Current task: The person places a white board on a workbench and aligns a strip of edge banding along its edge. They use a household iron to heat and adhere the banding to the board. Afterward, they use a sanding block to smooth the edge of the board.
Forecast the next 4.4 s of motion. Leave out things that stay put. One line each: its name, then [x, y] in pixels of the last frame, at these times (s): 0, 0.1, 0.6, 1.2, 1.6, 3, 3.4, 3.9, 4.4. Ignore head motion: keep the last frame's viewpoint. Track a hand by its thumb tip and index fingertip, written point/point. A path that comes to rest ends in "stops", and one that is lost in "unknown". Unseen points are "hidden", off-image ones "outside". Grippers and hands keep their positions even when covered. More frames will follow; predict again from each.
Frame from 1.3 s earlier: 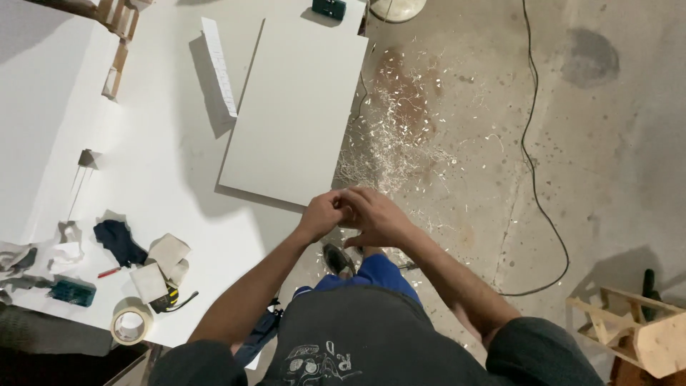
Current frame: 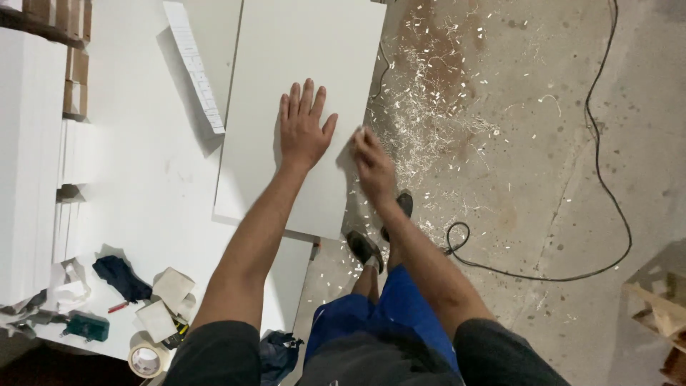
small sanding block: [359, 135] [367, 113] [365, 123] [364, 126] [374, 62] [337, 228] [315, 239] [286, 254] [286, 254]
left hand: [337, 115]/[323, 89] [338, 116]/[325, 90] [340, 117]/[326, 91] [344, 121]/[337, 93] [345, 122]/[337, 93] [342, 118]/[336, 95] [342, 118]/[336, 94] [338, 118]/[333, 94] [337, 122]/[332, 100]
right hand: [353, 151]/[355, 135] [357, 129]/[362, 112] [352, 142]/[356, 124] [358, 140]/[360, 126] [364, 81]/[367, 63] [333, 239]/[333, 233] [266, 272]/[266, 268] outside unknown

